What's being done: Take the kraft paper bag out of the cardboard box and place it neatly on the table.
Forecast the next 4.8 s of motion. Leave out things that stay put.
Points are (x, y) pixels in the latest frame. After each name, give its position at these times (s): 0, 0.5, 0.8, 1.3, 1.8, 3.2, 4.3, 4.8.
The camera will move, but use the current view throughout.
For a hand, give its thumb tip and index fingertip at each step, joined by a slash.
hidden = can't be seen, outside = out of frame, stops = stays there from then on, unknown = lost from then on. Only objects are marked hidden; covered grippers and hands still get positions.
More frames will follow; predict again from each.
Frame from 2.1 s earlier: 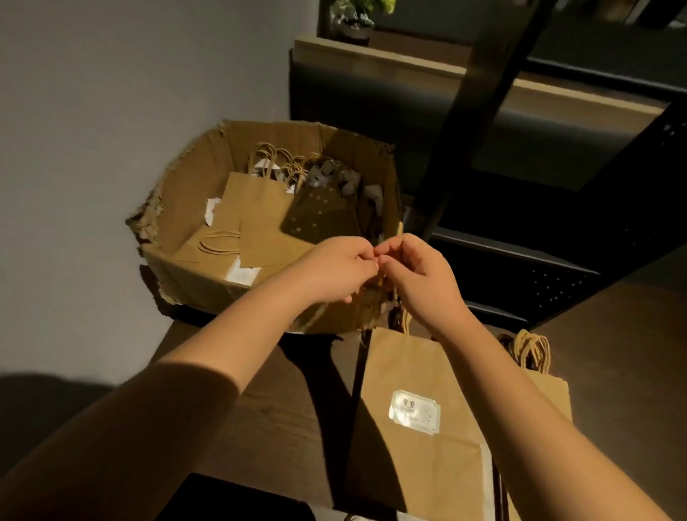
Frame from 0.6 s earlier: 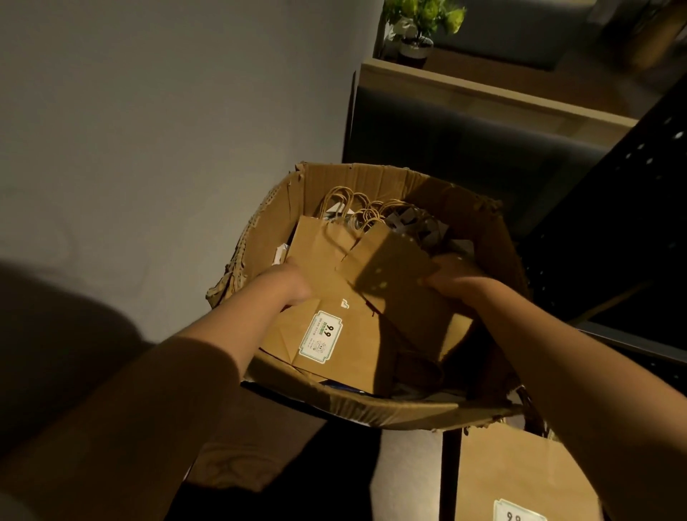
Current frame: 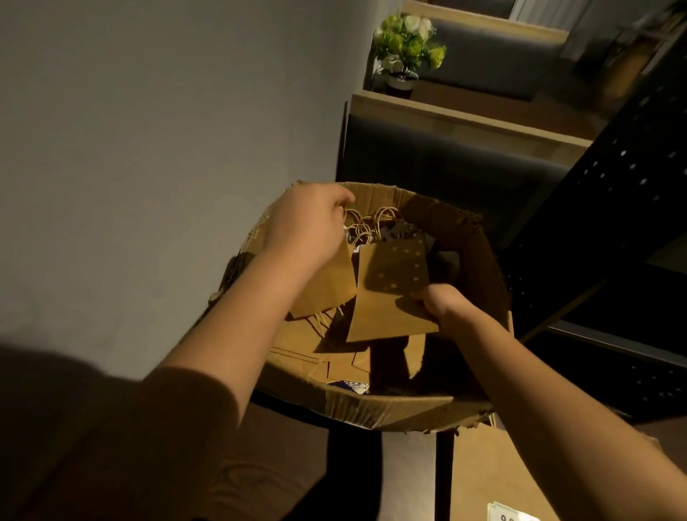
stack of narrow plain kraft paper bags: (367, 285) (359, 285) (368, 306) (358, 316) (356, 316) (366, 318) (398, 277) (503, 352)
left hand: (337, 198)/(352, 183) (399, 348)/(426, 334) (368, 294)/(367, 284) (309, 310)/(293, 297) (304, 308)/(283, 279) (346, 314)/(342, 316) (364, 255)/(343, 232) (453, 340)/(436, 307)
right hand: (414, 299)/(408, 303) (431, 269)/(409, 279) (418, 319)/(417, 320) (418, 327)/(414, 329) (408, 313)/(401, 312) (382, 312)/(384, 318) (421, 278)/(441, 258) (516, 338)/(515, 296)

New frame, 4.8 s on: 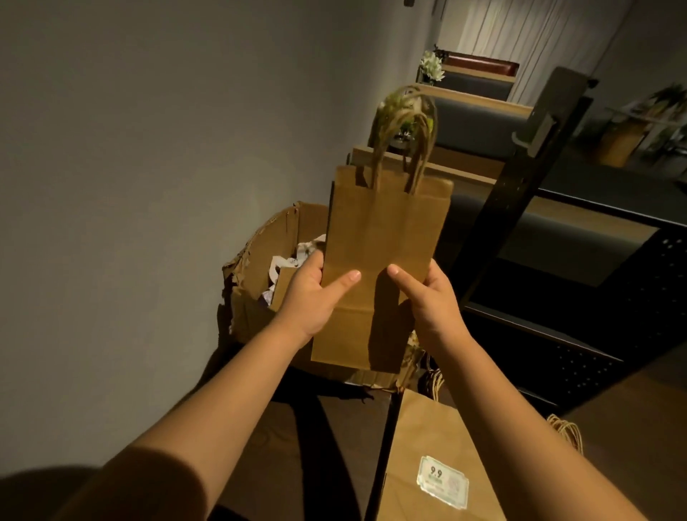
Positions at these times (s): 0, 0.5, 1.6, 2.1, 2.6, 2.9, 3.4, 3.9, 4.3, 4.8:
stack of narrow plain kraft paper bags: (378, 271) (326, 381) (329, 389) (323, 398) (375, 403) (472, 425) (589, 488) outside outside outside
left hand: (357, 271)/(350, 252) (314, 382)/(301, 363) (311, 398)/(289, 378) (307, 399)/(287, 388) (362, 366)/(355, 344) (465, 405)/(445, 371) (575, 476)/(561, 445) outside/(549, 518) outside/(534, 509) outside/(535, 506)
right hand: (387, 264)/(394, 247) (335, 388)/(336, 372) (333, 401)/(342, 373) (332, 402)/(334, 377) (397, 380)/(399, 354) (499, 402)/(499, 382) (620, 496)/(618, 482) outside outside outside

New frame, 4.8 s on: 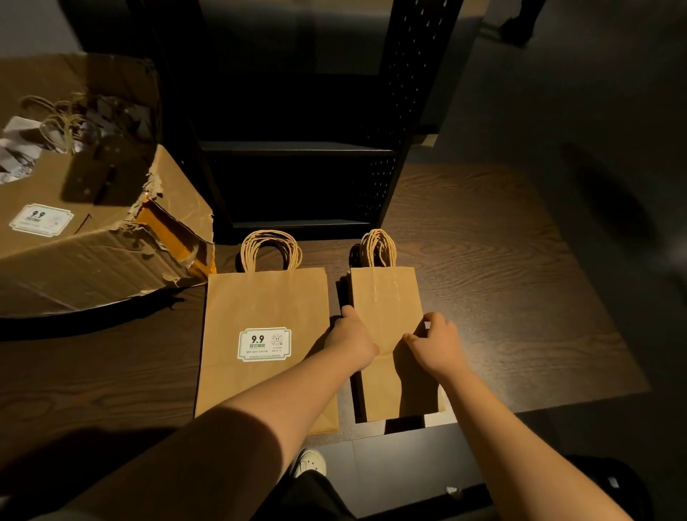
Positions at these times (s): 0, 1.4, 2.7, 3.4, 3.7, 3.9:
stack of narrow plain kraft paper bags: (393, 342) (395, 288) stops
stack of narrow labeled kraft paper bags: (58, 213) (58, 213) (73, 226) (69, 208) (44, 182) (47, 162)
left hand: (374, 348)/(351, 319) (238, 200)/(248, 180) (40, 212)/(40, 213) (35, 198)/(44, 186) (8, 163)/(12, 157) outside/(5, 131)
right hand: (405, 333)/(423, 317) (246, 200)/(234, 198) (122, 207)/(152, 207) (94, 182)/(95, 170) (81, 162)/(66, 166) (50, 147)/(49, 166)

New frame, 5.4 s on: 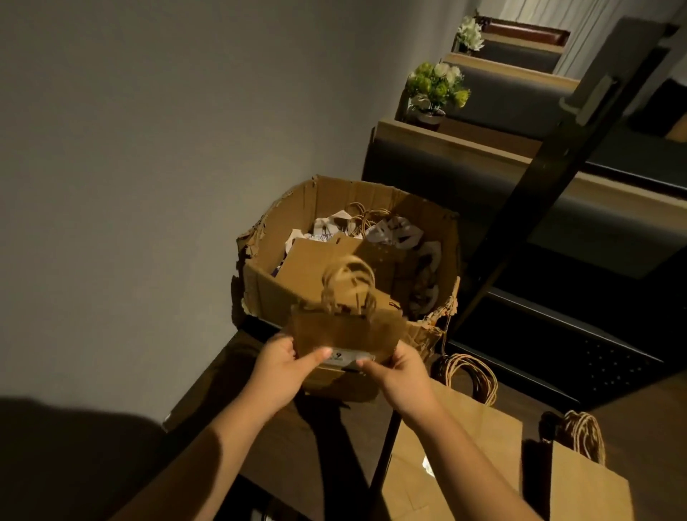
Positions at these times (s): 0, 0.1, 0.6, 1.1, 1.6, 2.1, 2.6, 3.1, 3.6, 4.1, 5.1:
stack of narrow labeled kraft paper bags: (345, 346) (347, 361) (344, 372) (344, 370) (343, 375) (411, 394) (578, 520) outside outside outside (605, 489)
left hand: (326, 351)/(324, 335) (328, 363)/(325, 345) (328, 382)/(317, 353) (323, 373)/(319, 362) (324, 376)/(320, 366) (396, 368)/(390, 337) (556, 481)/(534, 439) outside/(554, 480) outside/(546, 484) (585, 472)/(553, 460) (527, 366)/(533, 353)
right hand: (359, 361)/(356, 343) (357, 372)/(352, 356) (351, 389)/(355, 363) (350, 381)/(350, 363) (353, 385)/(350, 369) (428, 388)/(431, 366) (593, 503)/(595, 479) outside outside outside/(628, 520) (529, 363)/(529, 356)

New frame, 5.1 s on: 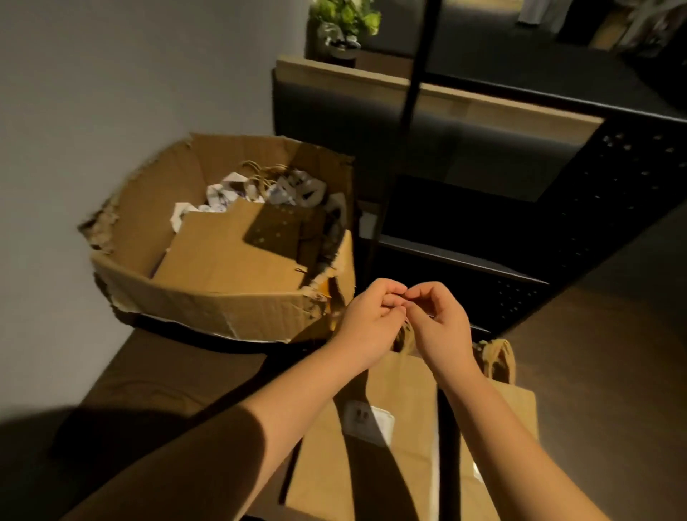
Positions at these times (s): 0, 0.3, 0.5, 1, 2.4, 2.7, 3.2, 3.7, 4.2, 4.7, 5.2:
stack of wide labeled kraft paper bags: (238, 249) (238, 249) (238, 249) (240, 251) (208, 208) (207, 174) (230, 197) (233, 258) (245, 258) (241, 248) (222, 204)
left hand: (401, 305)/(408, 290) (278, 227)/(290, 214) (246, 220)/(251, 214) (201, 246)/(197, 241) (129, 153)/(150, 144) (122, 105)/(140, 94) (179, 187)/(210, 163) (176, 236)/(200, 230) (201, 238)/(199, 211) (212, 209)/(209, 217) (176, 176)/(188, 160)
right hand: (404, 302)/(401, 295) (282, 226)/(280, 222) (250, 227)/(255, 224) (278, 256)/(287, 261) (283, 232)/(277, 237) (289, 221)/(301, 215) (273, 190)/(257, 218) (279, 264)/(270, 264) (277, 265)/(276, 261) (280, 265)/(280, 268) (259, 216)/(292, 228)

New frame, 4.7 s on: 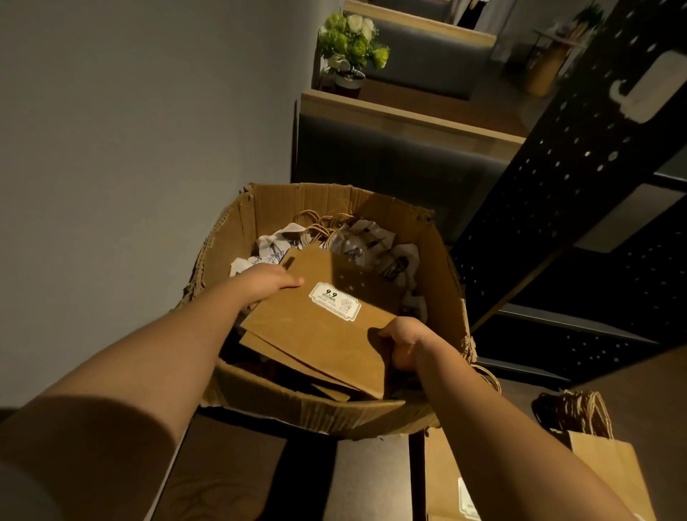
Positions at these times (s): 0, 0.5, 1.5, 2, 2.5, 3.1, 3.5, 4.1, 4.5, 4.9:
stack of wide labeled kraft paper bags: (327, 317) (326, 279) (392, 442) (354, 482) (352, 478) (476, 479) (545, 514) (502, 519) outside (488, 517)
left hand: (306, 280)/(293, 285) (299, 259)/(304, 237) (318, 456)/(293, 428) (300, 512)/(277, 494) (299, 505)/(282, 489) (408, 450)/(403, 420) (499, 461)/(461, 402) (454, 466)/(427, 426) (444, 472)/(424, 447) (444, 465)/(421, 436)
right hand: (382, 338)/(376, 339) (374, 292)/(396, 298) (444, 442)/(441, 412) (397, 482)/(394, 453) (392, 473)/(390, 450) (518, 453)/(529, 427) (598, 487)/(600, 482) (547, 495)/(556, 487) (535, 499)/(542, 492) (530, 489)/(539, 480)

